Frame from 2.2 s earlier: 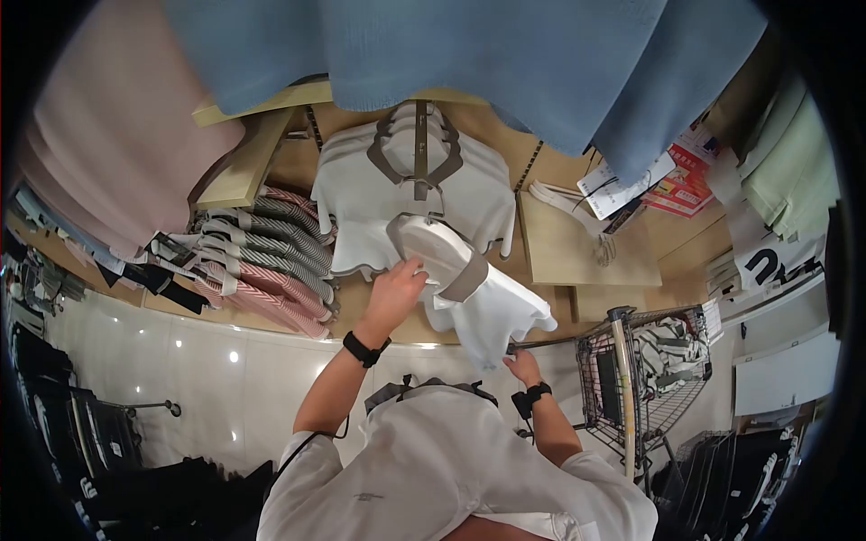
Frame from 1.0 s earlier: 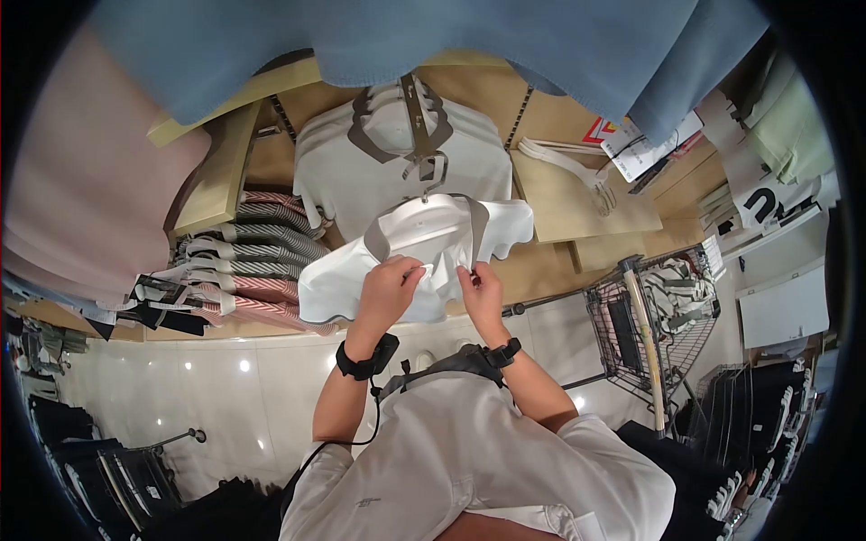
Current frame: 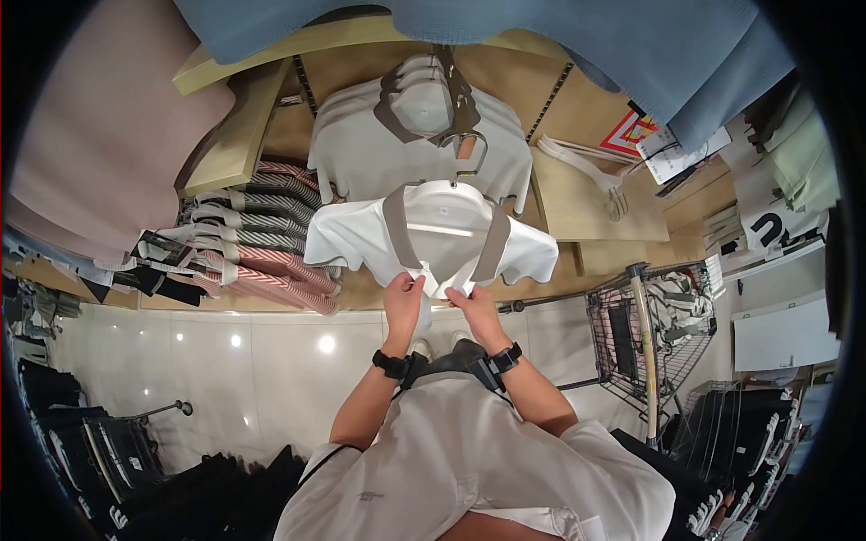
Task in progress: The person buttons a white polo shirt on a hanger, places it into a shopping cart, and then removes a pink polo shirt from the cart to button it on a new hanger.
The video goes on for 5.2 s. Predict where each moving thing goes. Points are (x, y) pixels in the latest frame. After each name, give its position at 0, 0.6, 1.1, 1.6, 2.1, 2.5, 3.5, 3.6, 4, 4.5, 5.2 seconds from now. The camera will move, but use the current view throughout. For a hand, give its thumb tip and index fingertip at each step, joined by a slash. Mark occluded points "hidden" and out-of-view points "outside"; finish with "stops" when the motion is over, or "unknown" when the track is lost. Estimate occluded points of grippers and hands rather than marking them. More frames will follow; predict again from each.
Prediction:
left hand: (425, 277)/(419, 280) (439, 287)/(437, 292) (443, 286)/(439, 291) (445, 286)/(436, 290) (439, 286)/(417, 281) (444, 264)/(422, 258) (447, 270)/(443, 262) (448, 270)/(443, 262) (448, 268)/(443, 265) (447, 270)/(438, 264) (432, 269)/(428, 259)
right hand: (449, 289)/(447, 290) (451, 290)/(447, 290) (451, 290)/(449, 291) (451, 283)/(452, 284) (463, 278)/(463, 287) (456, 284)/(456, 285) (462, 273)/(464, 272) (461, 272)/(464, 272) (459, 270)/(461, 269) (458, 271)/(460, 269) (462, 287)/(468, 279)

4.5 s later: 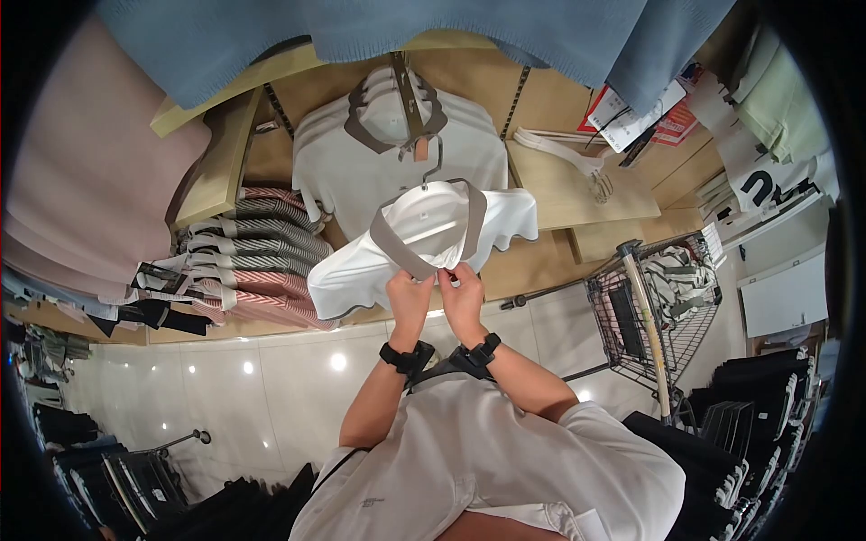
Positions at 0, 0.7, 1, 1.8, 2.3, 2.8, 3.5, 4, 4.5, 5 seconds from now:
white polo shirt with brown collar on a hanger: (418, 248) (412, 250) (409, 251) (424, 244) (426, 247) (422, 251) (414, 256) (390, 252) (382, 217) (382, 197)
left hand: (432, 271)/(423, 267) (417, 272)/(412, 263) (418, 276)/(409, 269) (432, 257)/(427, 252) (436, 258)/(433, 252) (438, 262)/(441, 245) (430, 269)/(432, 255) (394, 309)/(392, 299) (359, 343)/(357, 338) (357, 343)/(356, 338)
right hand: (442, 271)/(444, 268) (445, 285)/(450, 277) (457, 266)/(452, 258) (456, 272)/(453, 262) (464, 262)/(464, 250) (460, 267)/(456, 252) (451, 268)/(447, 253) (448, 196)/(449, 164) (442, 152)/(443, 134) (424, 125)/(425, 112)

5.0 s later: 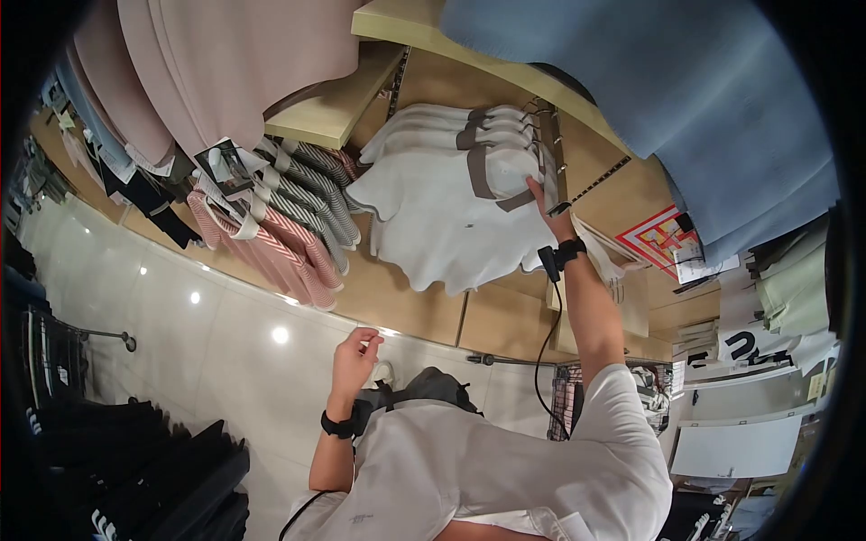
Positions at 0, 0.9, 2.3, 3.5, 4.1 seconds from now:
white polo shirt with brown collar on a hanger: (451, 216) (472, 223) stops
metal shopping cart: (622, 399) (627, 407) (627, 431) (602, 463) (583, 474)
left hand: (376, 339)/(375, 333) (421, 358)/(416, 355) (408, 482)/(404, 479) (353, 475)/(350, 473) (341, 476)/(338, 474)
right hand: (531, 179)/(536, 169) (603, 420)/(627, 421) (606, 432)/(606, 436) (577, 466)/(578, 466) (543, 489)/(544, 491)

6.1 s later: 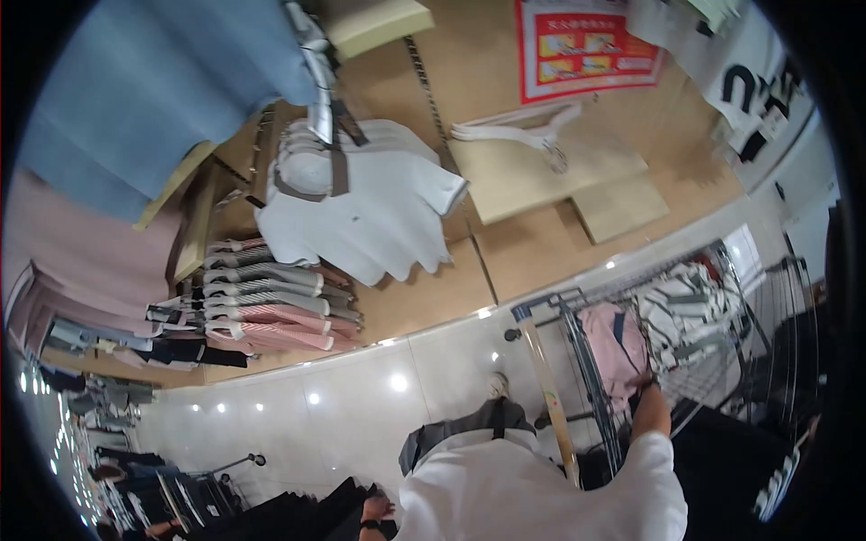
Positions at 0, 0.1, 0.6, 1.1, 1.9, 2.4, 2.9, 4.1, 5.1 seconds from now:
pink polo shirt with navy collar: (616, 352) (616, 348) (613, 341) (613, 344) (617, 344) (618, 348) (690, 335) (374, 363) (407, 386)
left hand: (392, 502)/(393, 502) (400, 506)/(401, 506) (422, 515)/(423, 514) (415, 510)/(414, 508) (384, 468)/(383, 465) (386, 416)/(386, 411) (395, 390)/(398, 387) (435, 384)/(439, 363) (388, 392)/(377, 370)
right hand: (624, 388)/(617, 387) (614, 387)/(604, 387) (604, 368)/(608, 369) (599, 363)/(599, 361) (625, 367)/(623, 366) (636, 375)/(639, 373) (743, 318)/(739, 299) (466, 437)/(440, 405) (469, 341)/(468, 331)

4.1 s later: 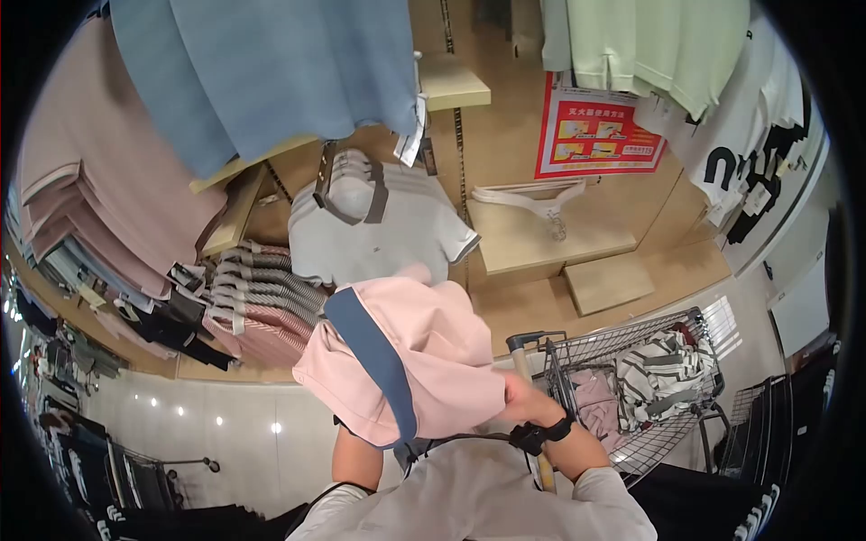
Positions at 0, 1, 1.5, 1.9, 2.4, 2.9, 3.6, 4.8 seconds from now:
pink polo shirt with navy collar: (399, 358) (418, 389) (429, 391) (439, 401) (474, 377) (467, 372) (395, 396) (327, 354)
left hand: (445, 387)/(448, 373) (401, 391)/(395, 370) (392, 389)/(394, 380) (398, 419)/(397, 411) (457, 416)/(440, 411) (432, 401)/(443, 408) (372, 390)/(376, 377) (289, 368)/(285, 356)
right hand: (477, 423)/(459, 392) (475, 359)/(474, 351) (482, 349)/(478, 345) (489, 347)/(487, 339) (459, 384)/(450, 369) (464, 380)/(452, 361) (429, 410)/(424, 399) (368, 339)/(359, 323)

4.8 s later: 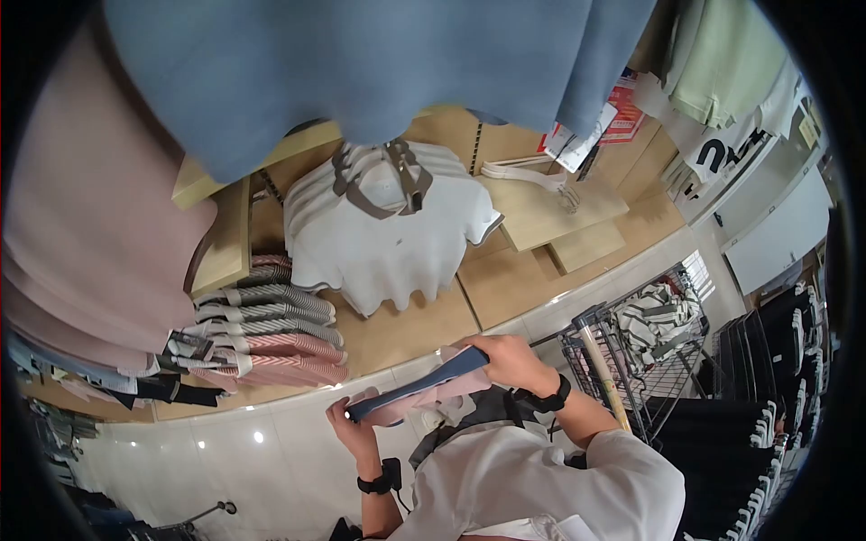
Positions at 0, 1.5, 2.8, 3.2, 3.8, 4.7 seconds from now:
pink polo shirt with navy collar: (422, 387) (463, 341) (387, 408) (378, 429) (394, 444) (400, 410)
white plastic hanger: (545, 180) (545, 180) (477, 318) (405, 394) (424, 405) (449, 337)
left hand: (360, 413)/(351, 400) (415, 353)/(417, 351) (371, 405)/(369, 399) (366, 427)/(349, 406) (387, 430)/(393, 424) (353, 420)/(343, 405)
right hand: (485, 359)/(467, 344) (583, 201)/(581, 198) (526, 267)/(516, 264) (478, 358)/(468, 358) (463, 397)/(445, 374) (447, 379)/(446, 365)

